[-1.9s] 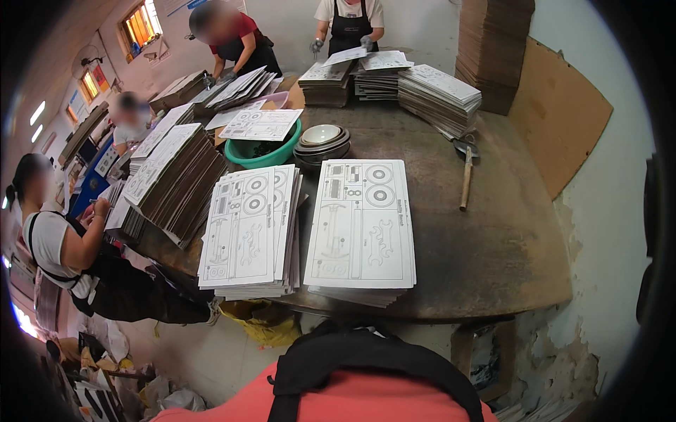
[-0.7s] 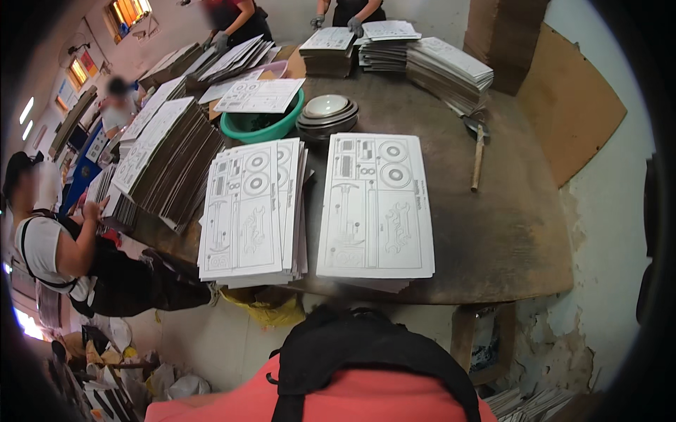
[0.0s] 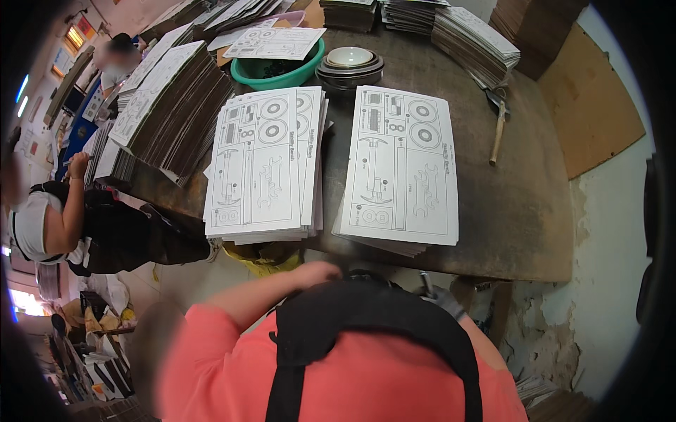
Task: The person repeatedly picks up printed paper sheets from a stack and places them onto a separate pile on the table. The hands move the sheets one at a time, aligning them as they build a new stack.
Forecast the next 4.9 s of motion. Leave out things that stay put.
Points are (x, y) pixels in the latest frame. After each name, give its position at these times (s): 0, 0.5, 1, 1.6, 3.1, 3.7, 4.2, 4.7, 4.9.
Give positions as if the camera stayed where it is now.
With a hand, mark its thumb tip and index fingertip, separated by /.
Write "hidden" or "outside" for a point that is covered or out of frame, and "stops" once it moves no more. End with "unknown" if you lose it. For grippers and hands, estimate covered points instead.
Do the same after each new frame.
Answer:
metal rod tool: (428, 285) (407, 281) (433, 309) (455, 198) (414, 280) (495, 273) (469, 198) (433, 163) (431, 174)
printed paper sheet: (400, 161) (400, 161) (400, 161) (400, 161) (400, 161) (399, 163) (282, 151) (283, 141) (283, 141)
left hand: (334, 288)/(337, 280) (348, 277)/(346, 269) (313, 293)/(327, 279) (337, 245)/(350, 238) (393, 140)/(399, 129) (389, 226)/(410, 211) (292, 211)/(312, 195) (398, 153)/(403, 136) (396, 151)/(403, 135)
right hand: (420, 301)/(419, 297) (398, 296)/(396, 286) (414, 311)/(413, 301) (445, 191)/(437, 188) (389, 262)/(391, 240) (497, 256)/(484, 270) (465, 182)/(457, 198) (424, 144)/(420, 157) (418, 160)/(412, 164)

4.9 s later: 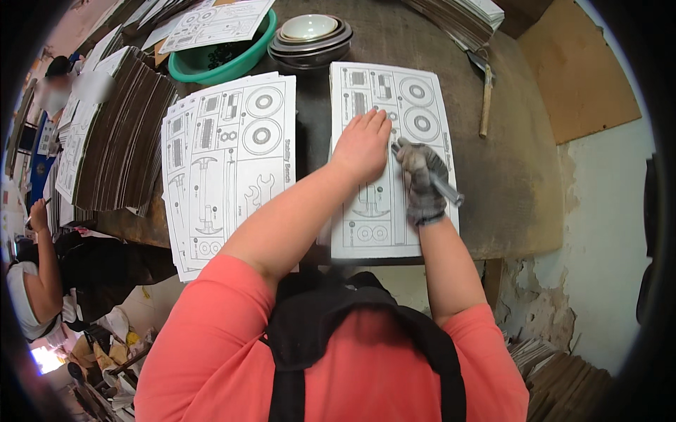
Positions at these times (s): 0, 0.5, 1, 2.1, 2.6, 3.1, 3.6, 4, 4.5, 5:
metal rod tool: (429, 175) (455, 289) (501, 265) (412, 304) (487, 280) (476, 203) (430, 165) (420, 310) (496, 277) (470, 208)
printed paper sheet: (391, 154) (391, 154) (350, 138) (233, 166) (233, 166) hidden hidden hidden hidden hidden
printed paper sheet: hidden hidden (421, 192) (421, 192) (400, 174) (218, 170) (213, 166) (213, 166) (213, 166) hidden
printed paper sheet: hidden hidden hidden hidden hidden (391, 159) (391, 159) (391, 159) (395, 168) (223, 166)
left hand: (381, 142)/(387, 121) (398, 201)/(404, 174) (291, 220)/(317, 198) (373, 144)/(380, 124) (386, 253)/(411, 237) (214, 248)/(228, 225) (380, 150)/(386, 124) (375, 146)/(381, 123) (390, 250)/(417, 231) (217, 249)/(227, 225)
right hand: (412, 159)/(405, 162) (446, 275)/(438, 271) (504, 250)/(491, 260) (384, 258)/(390, 235) (489, 266)/(477, 269) (478, 186)/(467, 199) (416, 144)/(407, 150) (396, 285)/(397, 280) (501, 264)/(487, 272) (468, 188)/(457, 205)

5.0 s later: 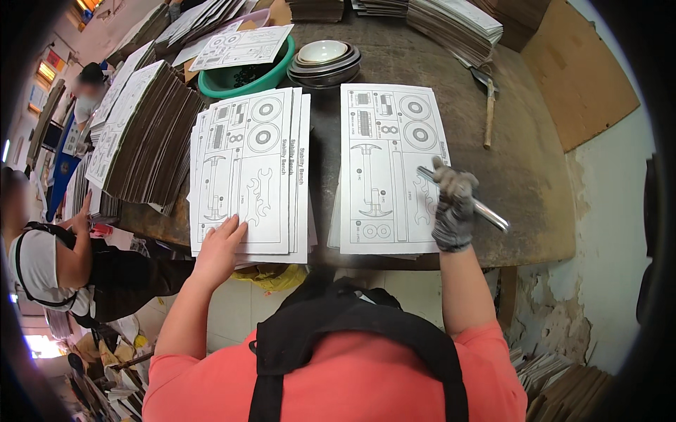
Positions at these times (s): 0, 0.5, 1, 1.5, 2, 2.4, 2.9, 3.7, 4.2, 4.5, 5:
metal rod tool: (464, 199) (429, 168) (424, 297) (495, 265) (455, 188) (425, 158) (421, 288) (489, 234) (430, 163) (424, 169) (437, 274)
printed paper sheet: (394, 165) (394, 165) (394, 165) (399, 171) (243, 164) (241, 154) (241, 154) (241, 154) hidden hidden hidden
printed paper sheet: hidden hidden hidden hidden (393, 162) (393, 162) (393, 162) (312, 135) (244, 158) stops
left hand: (234, 241)/(245, 220) (383, 161)/(385, 139) (380, 157)/(384, 136) (394, 245)/(415, 230) (235, 238)/(247, 218) (384, 158)/(384, 135) (378, 156)/(382, 137) (264, 207)/(279, 176) (370, 163)/(378, 138) (381, 156)/(386, 136) (384, 163)/(388, 143)
right hand: (458, 180)/(452, 198) (413, 149)/(409, 155) (398, 274)/(398, 271) (497, 253)/(487, 264) (450, 169)/(447, 187) (413, 138)/(408, 152) (398, 272)/(403, 251) (489, 218)/(483, 233) (417, 144)/(410, 152) (405, 154)/(400, 153) (427, 254)/(422, 267)

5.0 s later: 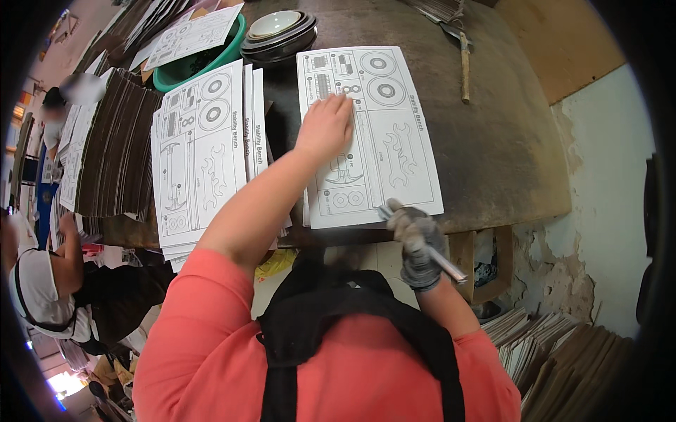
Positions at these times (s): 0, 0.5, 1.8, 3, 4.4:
metal rod tool: (425, 246) (499, 225) (404, 266) (435, 147) (482, 226)
printed paper sheet: (365, 129) (350, 122) (209, 144) hidden hidden
printed paper sheet: hidden hidden (367, 130) (207, 152) (203, 156)
left hand: (353, 129)/(354, 107) (331, 196)/(360, 167) (352, 122)/(353, 101) (232, 205)/(243, 179) (374, 216)/(394, 196)
right hand: (410, 224)/(407, 238) (500, 207)/(489, 221) (370, 230)/(370, 219) (423, 126)/(423, 146) (482, 212)/(472, 219)

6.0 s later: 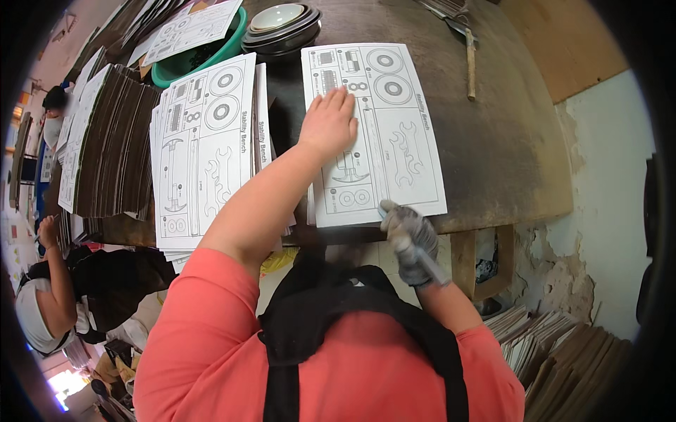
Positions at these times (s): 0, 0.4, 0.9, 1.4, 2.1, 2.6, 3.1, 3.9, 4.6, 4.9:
metal rod tool: (415, 250) (489, 227) (453, 172) (404, 124) (437, 231) (513, 223) (431, 137) (408, 266) (495, 221) (468, 186)
printed paper sheet: (371, 127) (369, 131) (201, 143) (203, 137) (203, 137) (203, 137) hidden hidden hidden hidden
printed paper sheet: hidden hidden (371, 127) (371, 127) (371, 127) (354, 111) (197, 142) (197, 142) (197, 142) hidden
printed paper sheet: hidden hidden hidden hidden hidden (369, 126) (369, 126) (369, 126) (346, 114) (192, 148)
left hand: (355, 122)/(355, 99) (378, 219)/(403, 200) (203, 225)/(211, 200) (361, 132)/(359, 105) (369, 169)/(371, 143) (312, 181)/(346, 150) (254, 184)/(269, 158) (354, 119)/(355, 97) (311, 185)/(344, 150) (192, 231)/(201, 205)
right hand: (391, 237)/(394, 213) (489, 198)/(479, 217) (445, 152)/(443, 169) (388, 105)/(385, 118) (427, 220)/(422, 234) (536, 209)/(515, 228) (422, 119)/(418, 135) (377, 236)/(380, 211) (494, 196)/(484, 215) (464, 167)/(458, 184)

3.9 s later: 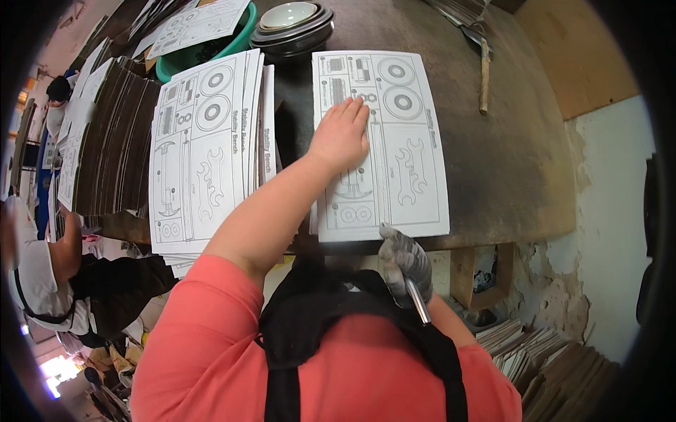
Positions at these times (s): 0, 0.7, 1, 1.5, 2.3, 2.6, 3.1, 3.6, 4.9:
metal rod tool: (410, 285) (499, 246) (475, 210) (413, 140) (449, 257) (492, 247) (444, 162) (407, 146) (480, 228)
printed paper sheet: (379, 139) (357, 132) (193, 154) (192, 148) (192, 148) (192, 148) hidden hidden hidden
printed paper sheet: hidden (376, 138) (376, 138) (376, 138) (376, 138) (368, 143) (202, 152) (203, 149) hidden
printed paper sheet: hidden hidden hidden hidden hidden hidden (374, 141) (374, 141) (203, 137)
left hand: (361, 130)/(364, 107) (317, 204)/(353, 171) (192, 240)/(202, 214) (363, 138)/(365, 113) (382, 204)/(389, 175) (359, 227)/(388, 205) (201, 240)/(215, 213) (363, 140)/(365, 112) (197, 243)/(209, 214)
right hand: (380, 253)/(385, 229) (501, 222)/(488, 238) (473, 192)/(465, 207) (398, 119)/(393, 128) (439, 231)/(429, 236) (498, 230)/(482, 241) (433, 134)/(430, 155) (385, 126)/(382, 128) (481, 211)/(469, 224)

